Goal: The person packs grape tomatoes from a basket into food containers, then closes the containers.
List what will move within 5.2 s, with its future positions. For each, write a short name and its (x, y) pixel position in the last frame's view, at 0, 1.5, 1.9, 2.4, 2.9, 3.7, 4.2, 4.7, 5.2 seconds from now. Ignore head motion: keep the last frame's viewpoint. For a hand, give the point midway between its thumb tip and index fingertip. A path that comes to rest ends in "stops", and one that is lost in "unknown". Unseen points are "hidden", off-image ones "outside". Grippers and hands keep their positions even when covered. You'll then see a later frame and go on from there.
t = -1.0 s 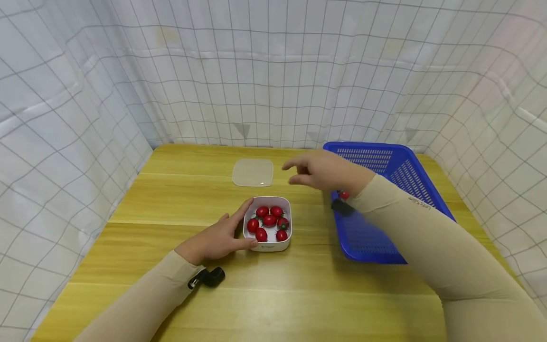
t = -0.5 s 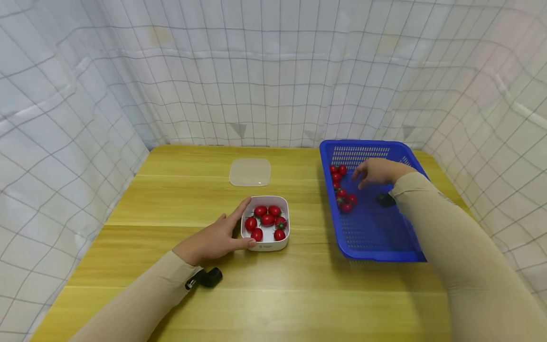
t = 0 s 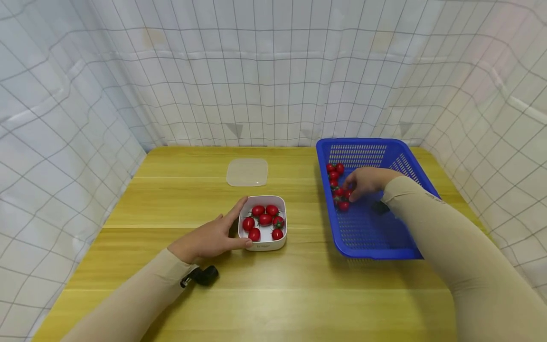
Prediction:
red grape tomato: (350, 195) (350, 185) (344, 167) (305, 175) (283, 192) (275, 194) (264, 234) stops
right hand: (339, 197) (341, 190) (332, 174) (294, 181) (272, 198) (264, 202) (256, 194) (326, 153) (331, 170)

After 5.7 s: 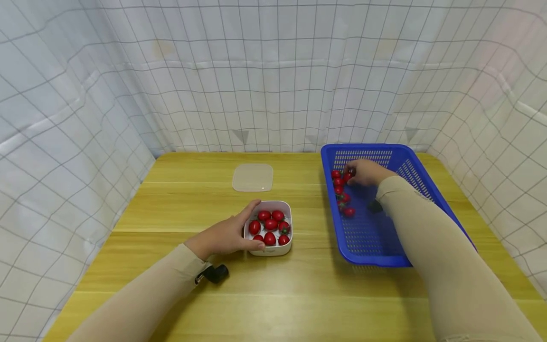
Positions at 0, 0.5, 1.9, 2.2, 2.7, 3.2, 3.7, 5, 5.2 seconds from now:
red grape tomato: (347, 177) (347, 176) (352, 176) (352, 176) (348, 172) (324, 162) (267, 205) (261, 227) (261, 227)
right hand: (338, 180) (338, 180) (343, 180) (341, 181) (338, 177) (312, 168) (258, 212) (328, 172) (328, 175)

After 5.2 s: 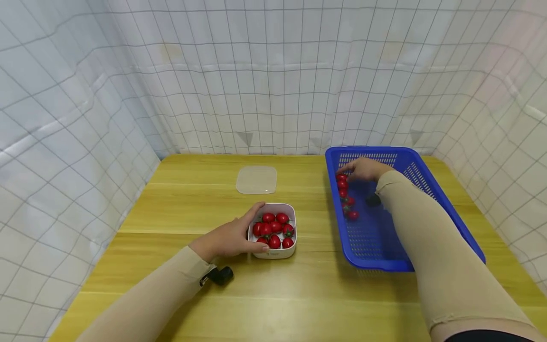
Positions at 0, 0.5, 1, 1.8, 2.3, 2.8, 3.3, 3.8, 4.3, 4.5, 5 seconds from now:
red grape tomato: (341, 177) (341, 178) (341, 178) (341, 178) (342, 176) (343, 174) (346, 165) (307, 166) (269, 207) (262, 242) (262, 242)
right hand: (333, 178) (332, 180) (332, 180) (331, 180) (333, 180) (333, 177) (334, 168) (298, 168) (262, 211) (259, 212) (320, 159)

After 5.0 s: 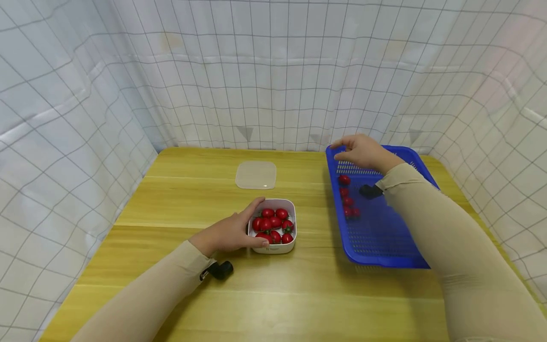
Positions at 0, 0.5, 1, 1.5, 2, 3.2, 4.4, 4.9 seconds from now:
right hand: (321, 156) (334, 179) (335, 181) stops

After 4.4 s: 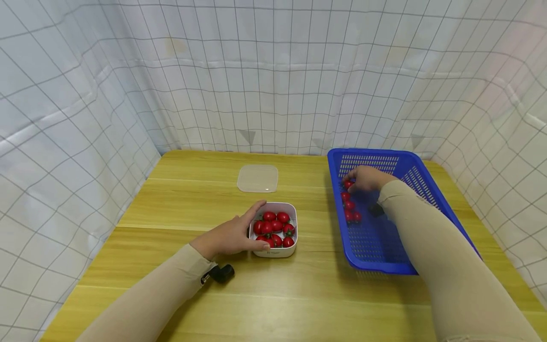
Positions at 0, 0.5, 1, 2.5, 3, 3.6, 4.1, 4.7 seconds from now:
red grape tomato: (349, 185) (348, 186) (351, 185) (355, 181) (353, 165) (308, 184) (293, 199) (288, 203)
right hand: (337, 187) (337, 188) (339, 188) (343, 185) (338, 168) (296, 190) (281, 205) (276, 209)

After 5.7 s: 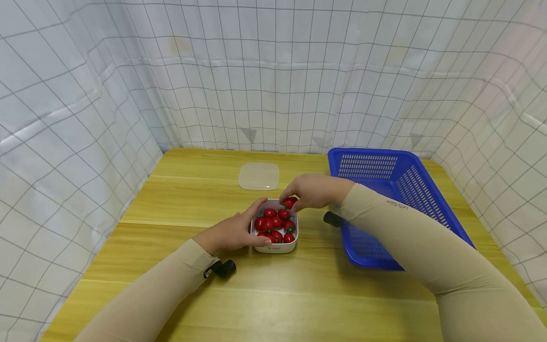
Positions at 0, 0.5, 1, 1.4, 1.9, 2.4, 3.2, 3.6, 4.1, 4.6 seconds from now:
red grape tomato: (290, 203) (290, 203) (292, 196) (292, 198) (287, 193) (280, 204) (277, 211) stops
red grape tomato: (346, 196) (346, 196) (346, 196) (346, 196) (346, 196) (346, 196) (346, 196) (344, 193) (376, 206) (411, 220)
right hand: (278, 208) (278, 208) (281, 201) (280, 204) (275, 200) (268, 207) (341, 190) (334, 194) (338, 189) (358, 192)

